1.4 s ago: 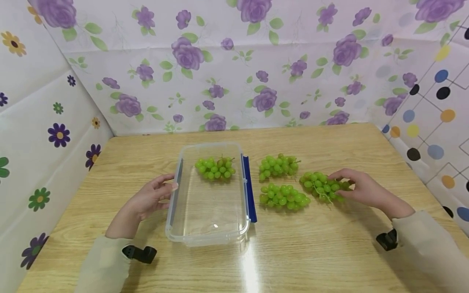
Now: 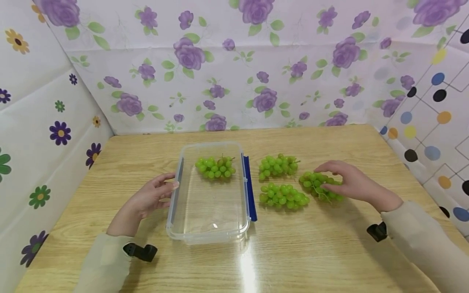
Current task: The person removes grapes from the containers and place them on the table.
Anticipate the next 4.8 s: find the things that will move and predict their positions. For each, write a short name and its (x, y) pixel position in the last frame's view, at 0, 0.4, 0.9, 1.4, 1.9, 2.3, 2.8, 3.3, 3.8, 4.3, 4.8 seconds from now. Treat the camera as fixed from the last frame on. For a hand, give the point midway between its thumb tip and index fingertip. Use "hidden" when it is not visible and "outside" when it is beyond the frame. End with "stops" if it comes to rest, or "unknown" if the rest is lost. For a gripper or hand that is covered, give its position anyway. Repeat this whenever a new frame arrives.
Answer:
right hand: (314, 178) (308, 176) (303, 173) (296, 170) (288, 167) (281, 166) (272, 163) (262, 159) (252, 157) (242, 156) (232, 156)

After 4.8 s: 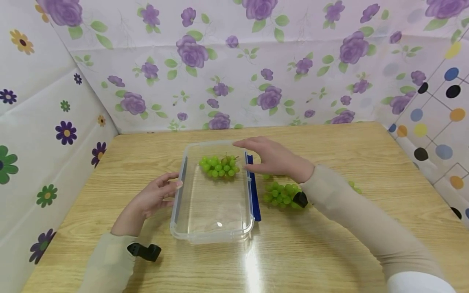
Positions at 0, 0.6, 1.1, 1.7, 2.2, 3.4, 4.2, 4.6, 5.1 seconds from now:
right hand: (235, 155) (225, 158) (217, 163) (212, 167) (210, 167) (209, 165) (211, 169) stops

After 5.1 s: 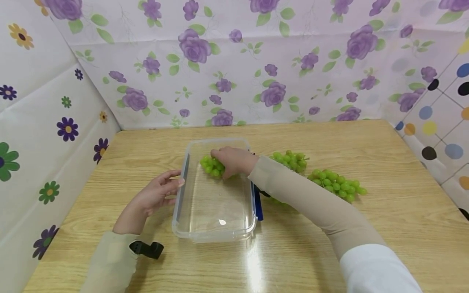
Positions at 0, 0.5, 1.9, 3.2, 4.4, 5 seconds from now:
bunch of green grapes: (220, 167) (219, 169) (218, 171) (214, 177) (215, 181) (216, 177)
right hand: (216, 169) (216, 169) (214, 173) (211, 177) stops

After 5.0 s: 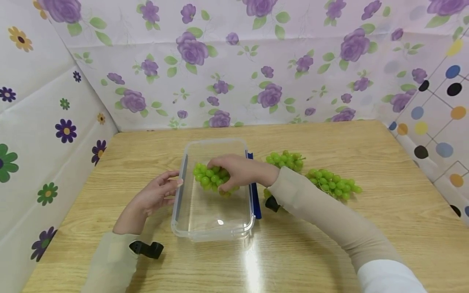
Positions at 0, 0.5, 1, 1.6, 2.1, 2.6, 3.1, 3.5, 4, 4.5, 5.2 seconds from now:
bunch of green grapes: (214, 177) (215, 173) (217, 170) (220, 167) (225, 164) (230, 159) (238, 153) (247, 146) (261, 141) (275, 142) (290, 143)
right hand: (211, 180) (213, 175) (215, 171) (219, 168) (225, 166) (229, 162) (236, 155) (245, 149) (260, 145) (273, 145) (289, 146)

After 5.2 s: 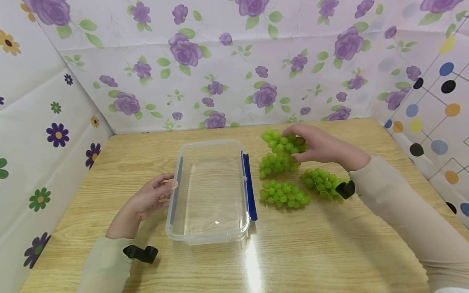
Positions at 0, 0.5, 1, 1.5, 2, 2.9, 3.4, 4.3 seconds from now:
bunch of green grapes: (285, 143) (296, 144) (305, 145) (314, 145) (319, 146) (319, 152) (318, 154) (317, 159)
right hand: (284, 146) (293, 147) (302, 148) (311, 147) (315, 149) (317, 155) (316, 157) (315, 159)

